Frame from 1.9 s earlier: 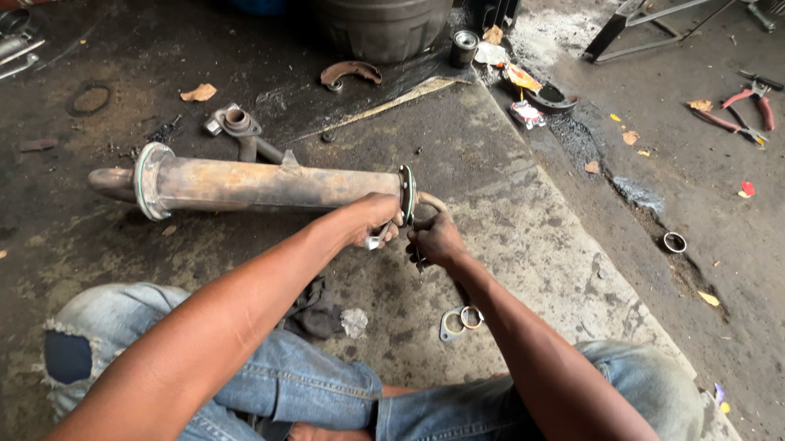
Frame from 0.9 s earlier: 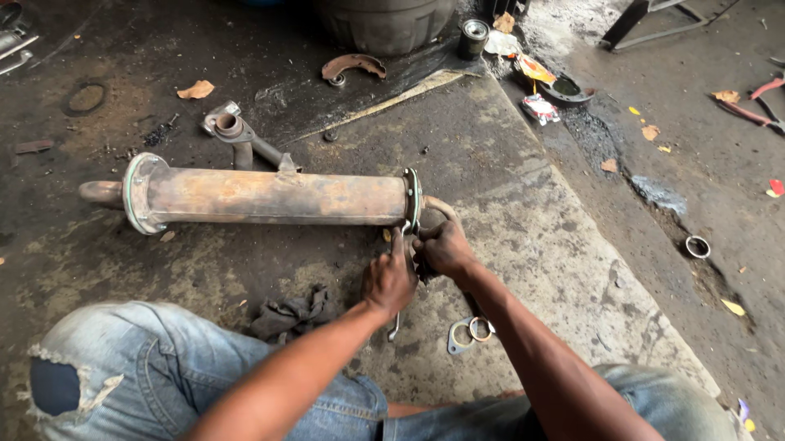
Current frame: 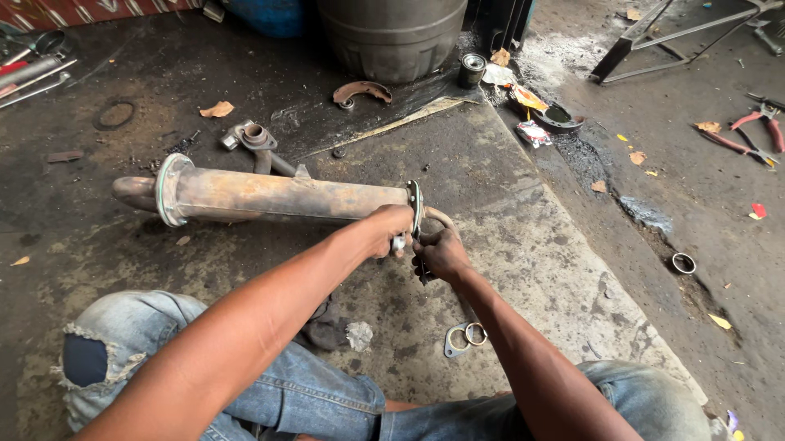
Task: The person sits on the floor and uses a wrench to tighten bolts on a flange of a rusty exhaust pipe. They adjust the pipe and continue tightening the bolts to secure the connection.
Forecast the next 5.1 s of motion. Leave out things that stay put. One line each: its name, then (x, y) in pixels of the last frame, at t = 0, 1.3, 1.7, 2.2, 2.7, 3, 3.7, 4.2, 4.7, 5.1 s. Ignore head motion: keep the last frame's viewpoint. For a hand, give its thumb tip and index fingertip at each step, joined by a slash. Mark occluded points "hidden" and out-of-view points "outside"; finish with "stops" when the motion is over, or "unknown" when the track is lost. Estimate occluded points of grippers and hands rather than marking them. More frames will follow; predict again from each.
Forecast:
long silver ring wrench: (400, 238) (396, 287) (395, 275) (416, 271) (412, 283) (403, 289) (395, 275) (394, 252) (411, 260) (409, 281)
left hand: (418, 219)/(419, 229) (396, 274)/(391, 233) (401, 247)/(402, 248) (422, 242)/(412, 238) (416, 251)/(414, 253) (407, 269)/(397, 229) (401, 247)/(400, 232) (404, 234)/(404, 240) (421, 235)/(416, 240) (415, 251)/(412, 255)

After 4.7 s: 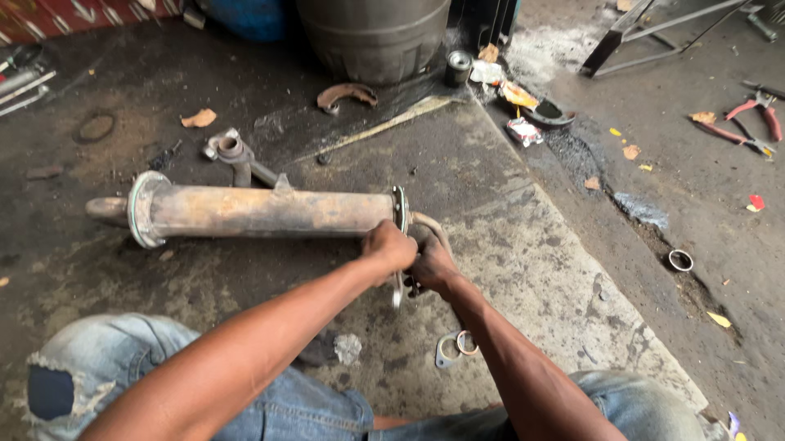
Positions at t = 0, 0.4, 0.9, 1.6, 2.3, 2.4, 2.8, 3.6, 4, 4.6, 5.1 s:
long silver ring wrench: (397, 272) (396, 295) (393, 298) (388, 261) (405, 269) (406, 271) (404, 286) (394, 296) (385, 291) (382, 271) (398, 269)
left hand: (406, 246)/(401, 251) (400, 263)/(398, 267) (404, 278)/(382, 248) (390, 236)/(391, 245) (410, 242)/(404, 244) (408, 244)/(405, 247) (405, 248)/(401, 255) (395, 260)/(387, 256) (389, 254)/(381, 245) (387, 233)/(393, 244) (399, 242)/(404, 249)

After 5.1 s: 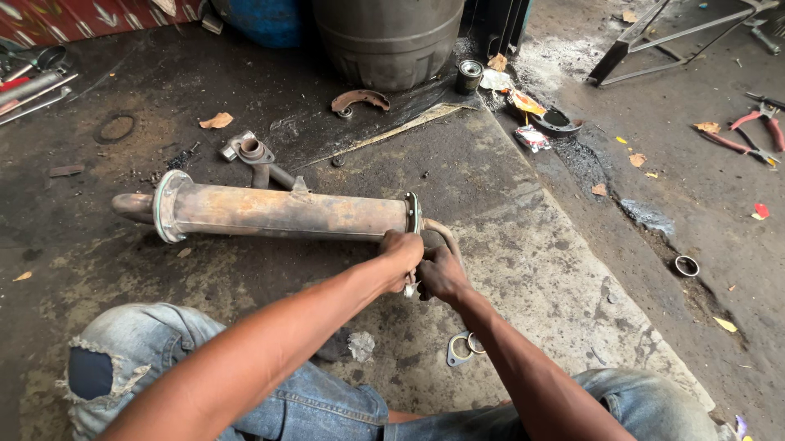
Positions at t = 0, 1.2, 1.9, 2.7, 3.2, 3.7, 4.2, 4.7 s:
long silver ring wrench: (408, 272) (406, 309) (402, 296) (398, 276) (411, 282) (408, 277) (409, 283) (411, 297)
left hand: (410, 245)/(416, 252) (410, 272)/(411, 277) (413, 272)/(402, 255) (406, 247)/(407, 254) (416, 249)/(416, 258) (409, 245)/(417, 252) (413, 246)/(409, 254) (412, 247)/(414, 261)
right hand: (424, 266)/(421, 260) (421, 247)/(411, 262) (414, 258)/(410, 273) (425, 267)/(416, 263) (418, 267)/(415, 265) stops

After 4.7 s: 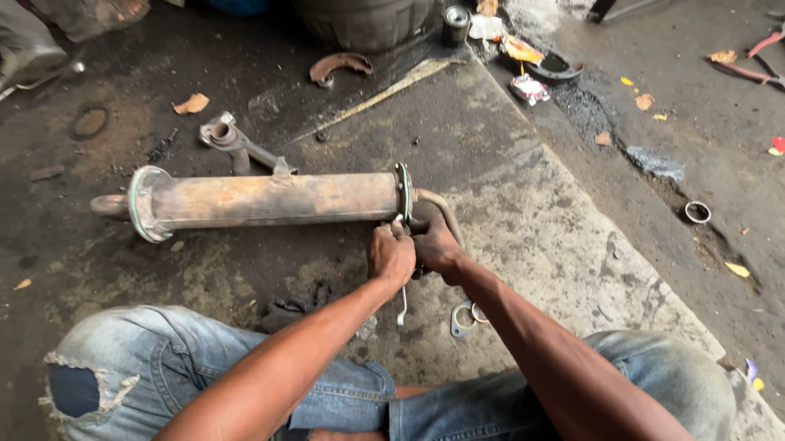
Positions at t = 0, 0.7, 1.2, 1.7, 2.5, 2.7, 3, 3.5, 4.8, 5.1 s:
rusty exhaust muffler with pipes: (275, 201) (269, 203) (273, 196) (277, 162) (273, 162) (267, 190) (267, 199) (261, 194) stops
long silver ring wrench: (402, 272) (396, 267) (390, 275) (365, 251) (319, 146) (316, 152) (324, 169) (326, 179) (345, 246) (370, 251)
small metal spanner: hidden (407, 246) (408, 252) (390, 259) (428, 201) (430, 220) (430, 208) (405, 229) (403, 234) (400, 235)
left hand: (399, 220)/(403, 235) (407, 247)/(395, 230) (395, 239)/(400, 247) (380, 218)/(377, 237) (335, 138)/(325, 137) (340, 155)/(320, 152) (341, 170)/(326, 176) (332, 177)/(325, 190) (357, 204)/(356, 208) (373, 228)/(384, 234)
right hand: (403, 237)/(403, 236) (414, 239)/(407, 240) (412, 239)/(407, 234) (393, 263)/(384, 255) (421, 221)/(424, 180) (420, 226)/(430, 220) (423, 211)/(423, 215) (403, 232)/(403, 240) (410, 224)/(398, 225) (406, 224)/(394, 209)

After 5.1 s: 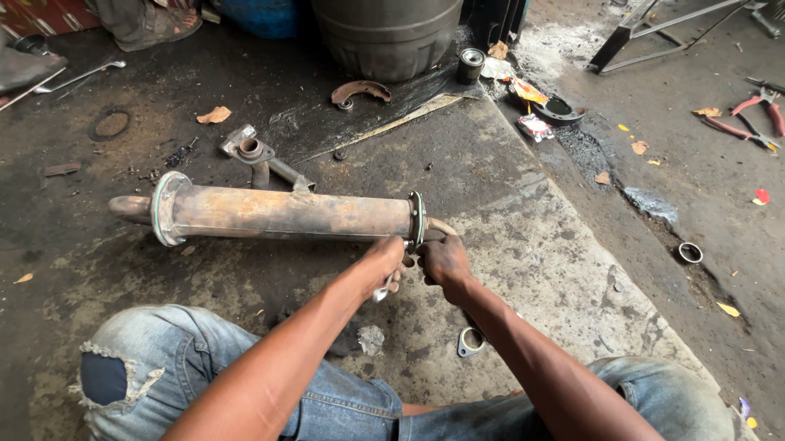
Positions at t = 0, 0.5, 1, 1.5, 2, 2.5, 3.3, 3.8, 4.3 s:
long silver ring wrench: (391, 272) (409, 270) (418, 279) (421, 290) (418, 292) (412, 302) (410, 293) (397, 289) (418, 286)
left hand: (395, 249)/(405, 257) (423, 237)/(428, 256) (417, 241)/(429, 269) (424, 261)/(426, 278) (420, 266)/(423, 285) (414, 275)/(414, 283) (416, 280)/(404, 275) (404, 273)/(414, 261) (421, 261)/(429, 269)
right hand: (430, 247)/(418, 232) (436, 237)/(424, 249) (434, 239)/(428, 245) (432, 247)/(423, 250) (431, 236)/(423, 240) (425, 239)/(424, 242) (431, 237)/(422, 238) (441, 241)/(431, 242) (440, 241)/(425, 237)

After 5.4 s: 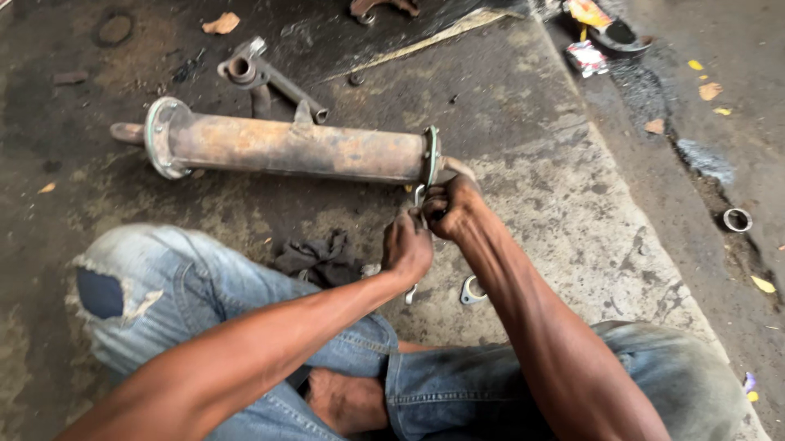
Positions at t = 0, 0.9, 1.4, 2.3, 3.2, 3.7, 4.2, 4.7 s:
rusty exhaust muffler with pipes: (297, 149) (282, 165) (299, 86) (299, 86) (299, 86) (303, 87) (320, 136) (316, 188)
long silver ring wrench: (415, 245) (412, 246) (400, 231) (353, 193) (238, 124) (235, 135) (169, 84) (162, 111)
small metal spanner: (432, 205) (429, 197) (471, 176) hidden (507, 162) (494, 119) (536, 123) (504, 170)
left hand: (416, 217)/(410, 214) (434, 228)/(424, 217) (410, 209)/(389, 198) (371, 167)/(365, 181) (259, 140)/(251, 127) (258, 145)/(249, 131) (207, 125)/(193, 117) (210, 156)/(192, 153)
right hand: (446, 159)/(443, 177) (433, 180)/(432, 179) (458, 183)/(473, 185) (538, 213)/(550, 217) (479, 157)/(492, 146) (473, 123)/(479, 115) (522, 106)/(521, 139) (486, 168)/(488, 189)

